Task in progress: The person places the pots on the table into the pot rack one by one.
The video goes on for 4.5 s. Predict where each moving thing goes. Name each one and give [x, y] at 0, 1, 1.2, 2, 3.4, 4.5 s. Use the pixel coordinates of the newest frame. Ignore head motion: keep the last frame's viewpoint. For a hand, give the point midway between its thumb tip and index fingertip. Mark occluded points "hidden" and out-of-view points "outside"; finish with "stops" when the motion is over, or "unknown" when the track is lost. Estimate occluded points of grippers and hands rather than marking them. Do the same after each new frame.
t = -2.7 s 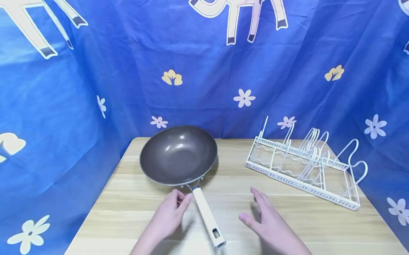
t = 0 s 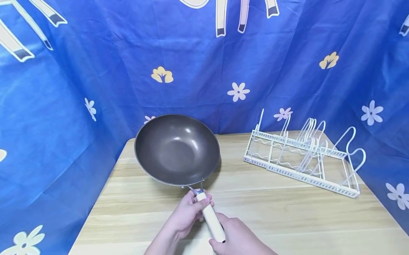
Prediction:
white wok with dark interior and white handle: [178, 154] [184, 140] [186, 136] [197, 122] [228, 106] [279, 110]
left hand: [198, 198] [203, 191] [205, 190] [213, 185] [235, 178] [266, 179]
right hand: [198, 235] [202, 226] [203, 225] [210, 226] [227, 220] [250, 216]

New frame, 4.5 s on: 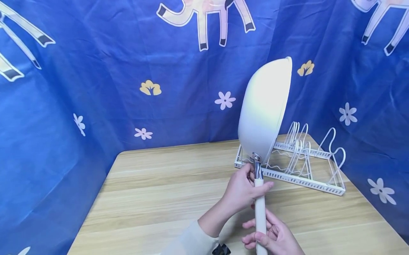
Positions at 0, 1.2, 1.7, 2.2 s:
white wok with dark interior and white handle: [263, 115] [264, 129] [261, 128] [258, 129]
right hand: [243, 221] [249, 213] stops

